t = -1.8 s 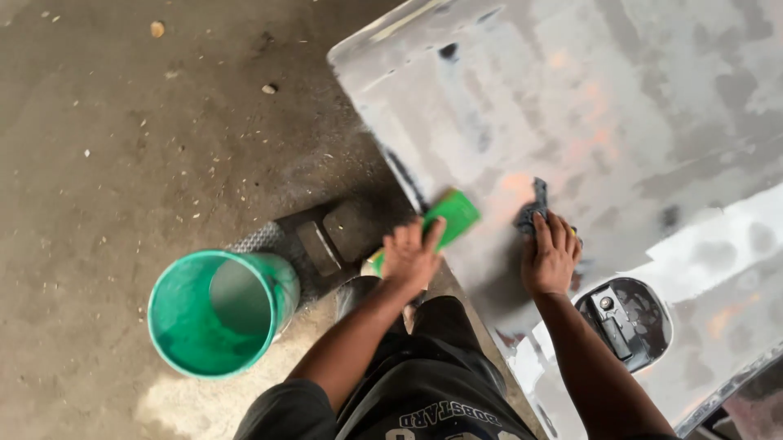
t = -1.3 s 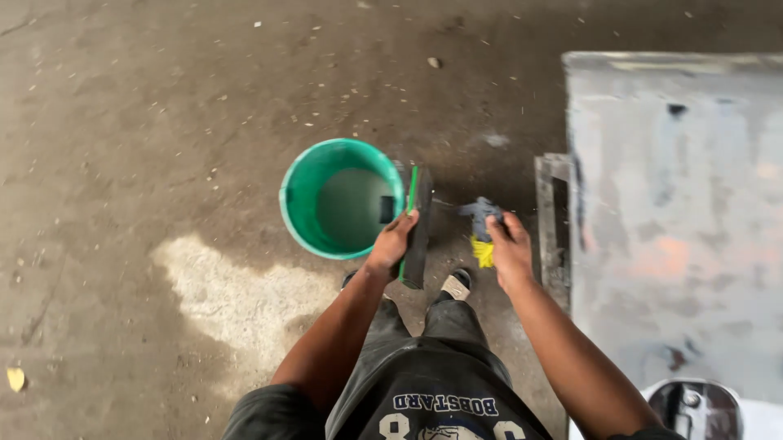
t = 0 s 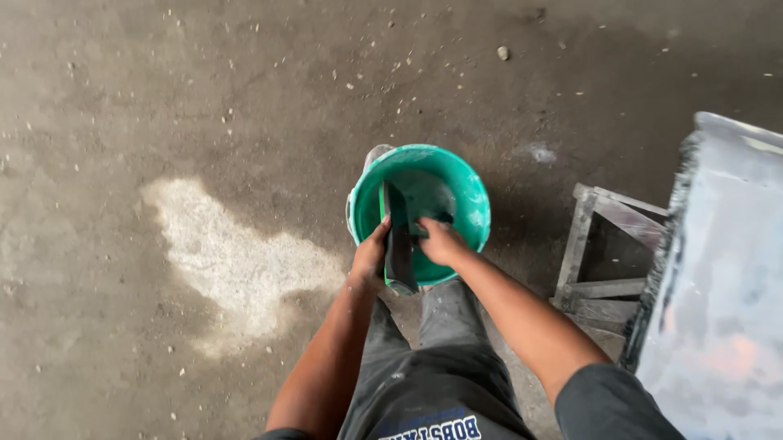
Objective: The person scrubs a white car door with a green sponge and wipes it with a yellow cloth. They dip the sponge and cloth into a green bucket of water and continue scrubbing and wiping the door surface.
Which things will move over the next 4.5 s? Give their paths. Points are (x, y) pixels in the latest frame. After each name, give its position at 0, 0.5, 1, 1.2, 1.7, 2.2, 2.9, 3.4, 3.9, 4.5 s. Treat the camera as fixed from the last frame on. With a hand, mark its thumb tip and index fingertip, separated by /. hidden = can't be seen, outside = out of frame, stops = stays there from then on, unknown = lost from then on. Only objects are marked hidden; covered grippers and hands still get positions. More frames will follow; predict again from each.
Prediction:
green sanding sponge block: (396, 237) (409, 209) (411, 193) (406, 210) (419, 218) (429, 224) (386, 229) (401, 225) (602, 237) (681, 337)
yellow and grey cloth: (436, 225) (438, 203) (470, 200) (477, 200) (518, 213) (438, 206) (428, 197) (441, 209) outside outside
left hand: (386, 218)/(405, 231) (397, 194)/(416, 203) (393, 181)/(408, 185) (384, 201)/(407, 200) (399, 203)/(432, 204) (416, 212)/(440, 212) (383, 214)/(394, 214) (392, 212)/(404, 217) (619, 230)/(617, 208) (708, 335)/(678, 327)
right hand: (416, 236)/(418, 219) (422, 222)/(415, 213) (476, 205)/(463, 196) (502, 204)/(487, 196) (546, 219)/(529, 200) (425, 211)/(442, 198) (431, 195)/(440, 184) (441, 212)/(441, 205) outside outside

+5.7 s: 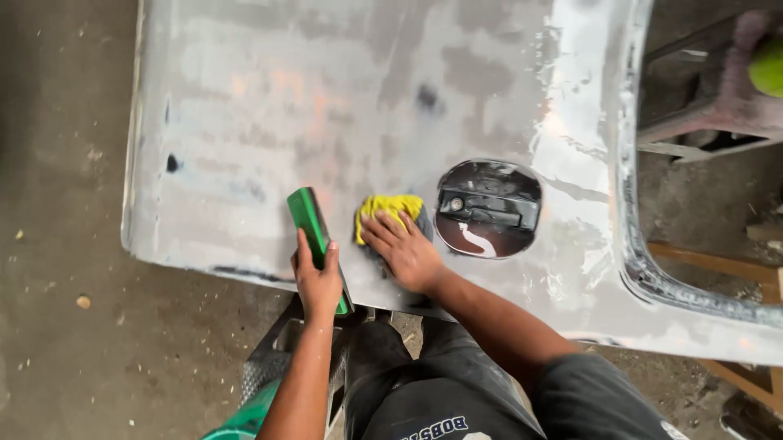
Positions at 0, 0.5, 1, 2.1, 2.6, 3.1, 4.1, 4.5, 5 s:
green sanding sponge block: (318, 251) (437, 278) (380, 248) (485, 283) (386, 260) (348, 168) (516, 117) (519, 57) (520, 23)
yellow and grey cloth: (391, 220) (562, 297) (481, 284) (598, 275) (602, 275) (575, 213) (568, 164) (572, 160) (576, 166)
left hand: (335, 244)/(300, 228) (443, 304)/(455, 268) (397, 263)/(385, 227) (499, 301)/(492, 263) (399, 260)/(363, 249) (367, 170)/(330, 151) (520, 145)/(547, 110) (521, 78)/(534, 31) (531, 49)/outside
right hand: (382, 265)/(366, 227) (529, 292)/(564, 276) (448, 302)/(466, 264) (572, 294)/(590, 260) (573, 283)/(599, 256) (542, 228)/(566, 191) (534, 179)/(561, 144) (535, 178)/(565, 142) (537, 182)/(567, 151)

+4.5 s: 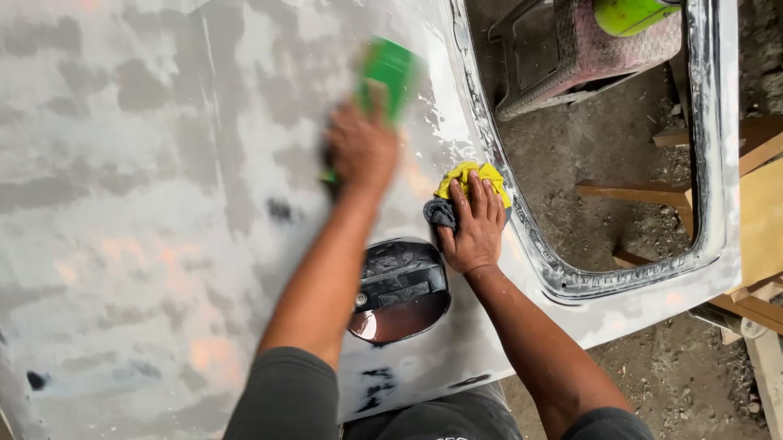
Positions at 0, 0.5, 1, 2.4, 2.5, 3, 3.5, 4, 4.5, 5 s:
green sanding sponge block: (372, 110) (357, 75) (267, 114) (414, 142) (409, 140) (458, 107) (367, 73) (280, 115) (259, 196) (242, 301)
yellow and grey cloth: (467, 197) (475, 198) (473, 201) (466, 154) (460, 157) (470, 155) (452, 160) (453, 161) (453, 162) (303, 226)
left hand: (386, 126)/(373, 81) (383, 92)/(354, 44) (307, 116)/(265, 79) (429, 155)/(417, 112) (420, 156)/(416, 111) (466, 121)/(484, 89) (393, 96)/(374, 43) (311, 114)/(262, 83) (287, 198)/(242, 175) (270, 294)/(219, 289)
right hand: (440, 226)/(453, 181) (444, 227)/(461, 186) (446, 224)/(461, 185) (441, 186)/(448, 148) (440, 185)/(448, 152) (424, 198)/(427, 160) (429, 193)/(435, 152) (433, 194)/(437, 153) (435, 189)/(441, 144) (312, 263)/(276, 239)

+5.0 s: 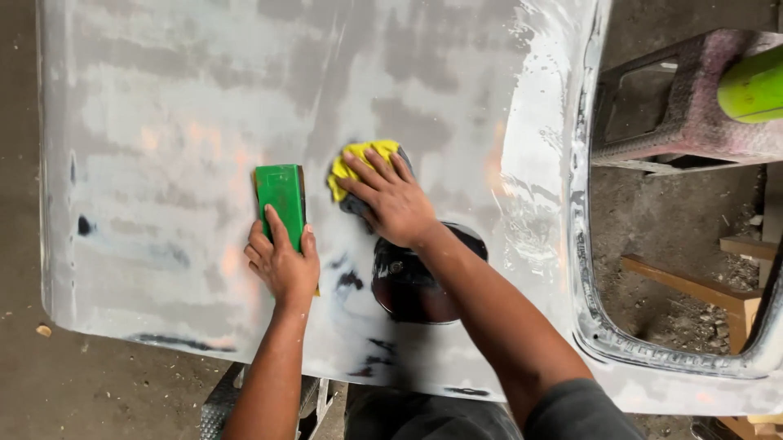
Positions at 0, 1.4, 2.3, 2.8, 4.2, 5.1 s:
green sanding sponge block: (284, 226) (339, 79) (546, 164) (551, 147) (458, 187) (424, 109)
yellow and grey cloth: (369, 176) (557, 216) (561, 215) (563, 214) (557, 213) (522, 139)
left hand: (310, 230)/(268, 206) (381, 86)/(347, 43) (551, 194)/(580, 151) (554, 165)/(579, 139) (465, 216)/(488, 175) (445, 132)/(429, 79)
right hand: (364, 215)/(341, 179) (537, 229)/(564, 195) (538, 231)/(564, 200) (540, 231)/(565, 199) (539, 231)/(565, 198) (487, 172)/(503, 122)

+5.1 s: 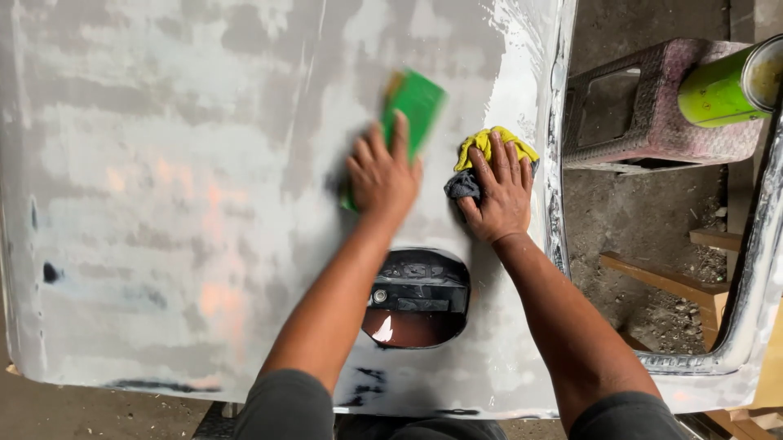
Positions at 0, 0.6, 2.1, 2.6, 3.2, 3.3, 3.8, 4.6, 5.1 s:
green sanding sponge block: (394, 139) (405, 182) (413, 117) (397, 99) (283, 251) (265, 262) (251, 275) (281, 250) (409, 216)
yellow and grey cloth: (492, 164) (504, 158) (510, 157) (513, 158) (420, 52) (369, 74) (466, 144) (525, 331) (482, 247)
left hand: (417, 160)/(396, 111) (421, 213)/(411, 164) (427, 140)/(418, 91) (413, 128)/(400, 74) (307, 265)/(265, 239) (294, 275)/(250, 251) (279, 281)/(236, 258) (308, 261)/(271, 228) (421, 237)/(416, 191)
right hand: (461, 197)/(473, 148) (479, 181)/(499, 140) (486, 182)/(506, 141) (488, 180)/(508, 143) (388, 93)/(400, 28) (344, 124)/(340, 55) (442, 178)/(454, 123) (497, 348)/(526, 315) (448, 270)/(476, 227)

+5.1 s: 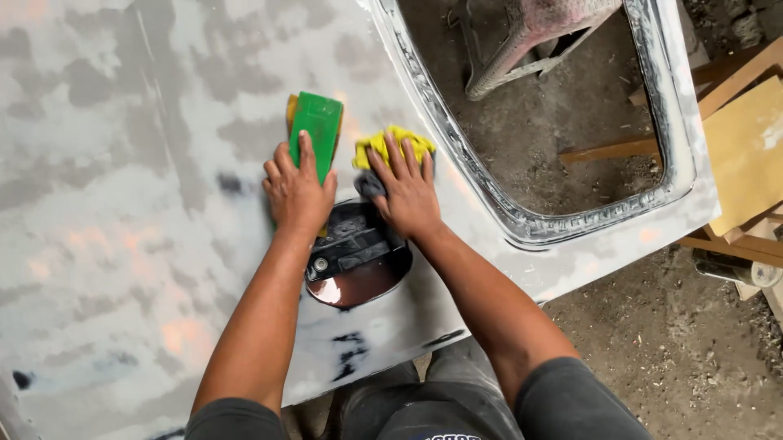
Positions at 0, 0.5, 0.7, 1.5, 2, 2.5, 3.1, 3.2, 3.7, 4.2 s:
green sanding sponge block: (311, 159) (410, 180) (459, 237) (456, 226) (471, 279) (489, 296) (469, 297) (433, 205) (450, 222) (466, 313)
yellow and grey cloth: (391, 160) (569, 248) (578, 243) stops
left hand: (334, 175)/(303, 133) (427, 196)/(409, 152) (473, 254)/(465, 214) (470, 250)/(472, 211) (471, 295)/(493, 269) (494, 320)/(510, 285) (466, 302)/(483, 270) (443, 228)/(441, 187) (452, 243)/(468, 210) (472, 329)/(485, 289)
right hand: (374, 195)/(374, 143) (543, 263)/(564, 233) (549, 256)/(576, 229) stops

